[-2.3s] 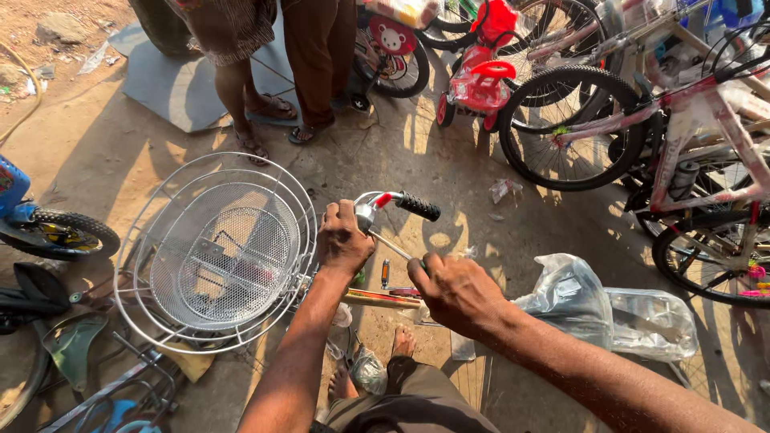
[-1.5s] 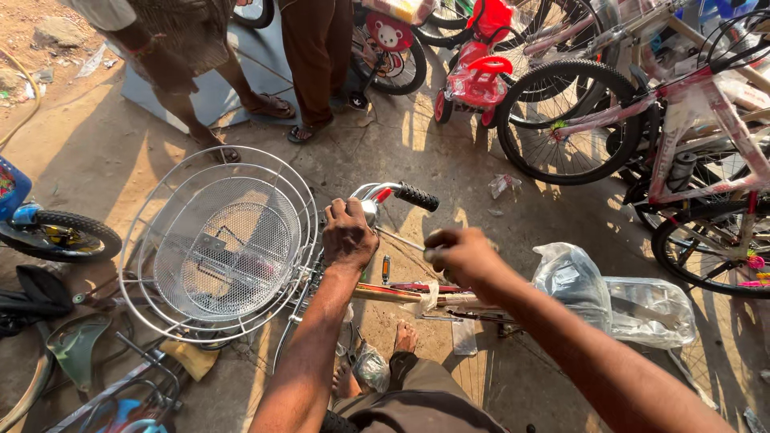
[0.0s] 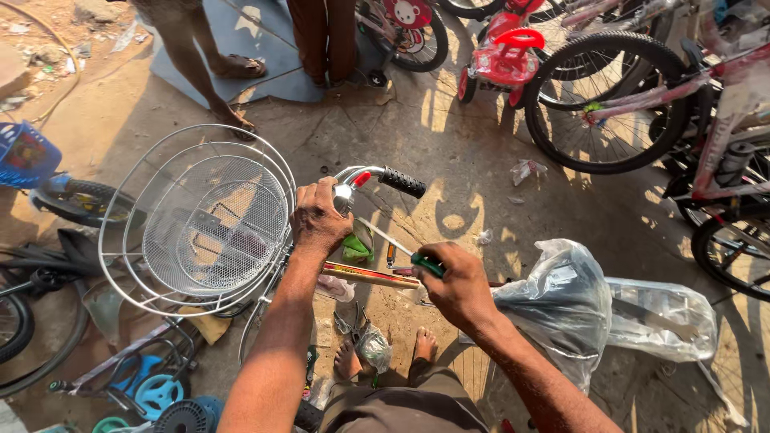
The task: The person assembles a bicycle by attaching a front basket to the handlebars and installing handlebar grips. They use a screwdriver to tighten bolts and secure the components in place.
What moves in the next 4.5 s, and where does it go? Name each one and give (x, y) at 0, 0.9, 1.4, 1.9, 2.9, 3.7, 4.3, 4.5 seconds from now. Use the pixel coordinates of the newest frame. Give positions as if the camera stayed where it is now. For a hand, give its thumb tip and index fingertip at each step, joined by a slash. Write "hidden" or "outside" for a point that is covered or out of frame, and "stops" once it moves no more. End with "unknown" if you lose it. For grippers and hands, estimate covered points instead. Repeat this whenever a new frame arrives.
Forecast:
green-handled screwdriver: (409, 254) (384, 228) (389, 223) (381, 220) (369, 221) (507, 355) outside outside
left hand: (348, 212)/(335, 182) (350, 207)/(332, 183) (345, 207)/(328, 180) (340, 206)/(322, 179) (328, 207)/(312, 185) (425, 317)/(435, 298) outside outside
right hand: (418, 268)/(421, 256) (405, 248)/(405, 240) (403, 231)/(402, 221) (398, 245)/(401, 237) (395, 243)/(392, 234) (524, 390)/(528, 370) outside outside

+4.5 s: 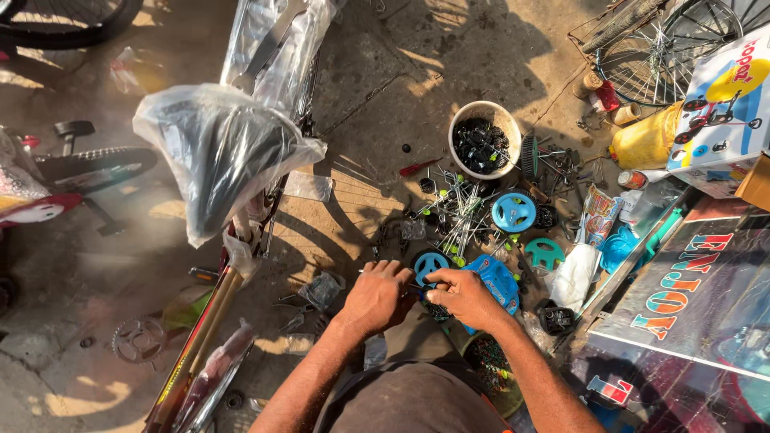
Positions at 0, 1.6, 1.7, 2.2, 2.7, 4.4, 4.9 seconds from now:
green-handled screwdriver: (423, 286) (401, 222) (401, 222) (401, 222) (401, 222) hidden hidden
red-handled screwdriver: (419, 167) (432, 170) (423, 179) (366, 210) (374, 186) (353, 98) hidden
bicycle with wire basket: (211, 319) hidden hidden hidden hidden (235, 311) (220, 402)
right hand: (430, 297)/(427, 282) (410, 180)/(412, 181) (405, 189)/(406, 190) (377, 228)/(375, 218) (367, 191)/(368, 184) (284, 84)/(278, 72) outside

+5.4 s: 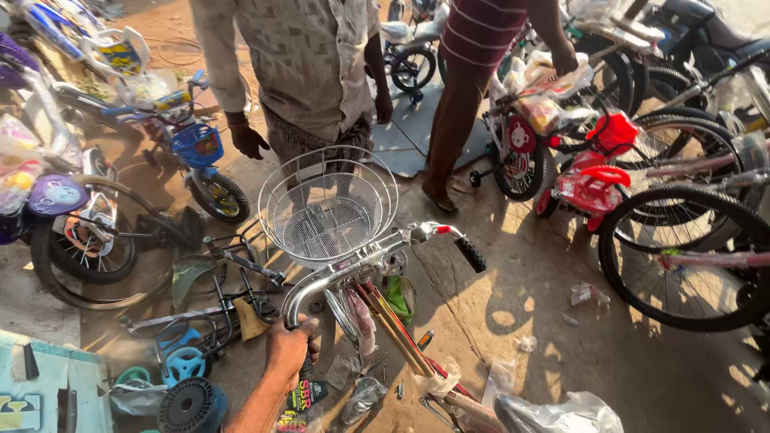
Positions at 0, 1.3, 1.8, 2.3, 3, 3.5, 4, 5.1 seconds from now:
red-handled screwdriver: hidden (451, 299) (456, 289) (454, 275) (445, 273) (454, 273) (454, 272) (441, 277)
left hand: (312, 323)/(301, 317) (421, 243)/(416, 218) (411, 245)/(414, 218) (408, 245)/(415, 220) (412, 248)/(416, 223) (417, 245)/(415, 215) (419, 253)/(414, 211) (416, 250)/(416, 218)
right hand: (730, 210)/(752, 189) (452, 327)/(462, 304) (463, 314)/(468, 294) (462, 300)/(464, 284) (456, 296)/(455, 278) (455, 288)/(465, 278) (455, 289)/(463, 264) (438, 302)/(445, 279)

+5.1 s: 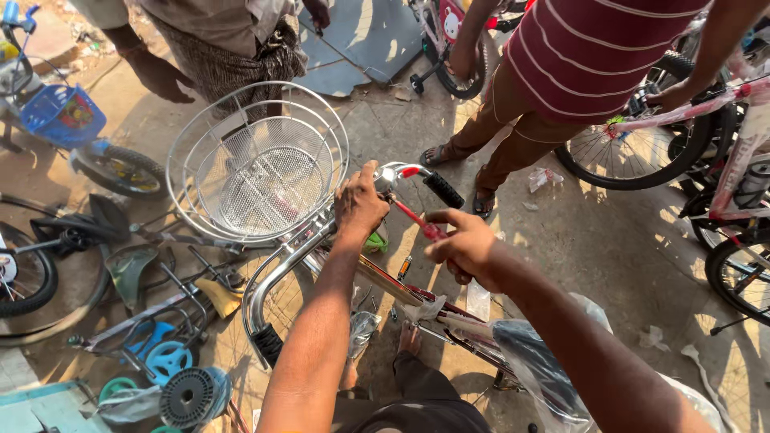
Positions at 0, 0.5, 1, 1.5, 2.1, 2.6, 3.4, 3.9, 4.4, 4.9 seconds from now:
red-handled screwdriver: (423, 225) (430, 225) (430, 228) (461, 276) (467, 275) (424, 302) (347, 298) (368, 304) (388, 315) (455, 252)
left hand: (382, 198)/(373, 162) (382, 198)/(369, 164) (377, 204)/(367, 165) (379, 195)/(370, 172) (383, 201)/(375, 170) (414, 311)/(404, 312) (356, 318)/(350, 312) (371, 330)/(360, 327) (366, 330)/(364, 321) (389, 216)/(372, 186)
right hand: (428, 254)/(426, 225) (450, 246)/(442, 223) (434, 248)/(439, 226) (469, 297)/(467, 277) (472, 299)/(472, 270) (427, 242)/(418, 223) (403, 175)/(408, 180) (404, 172)/(412, 181) (407, 266)/(404, 240) (465, 285)/(469, 253)

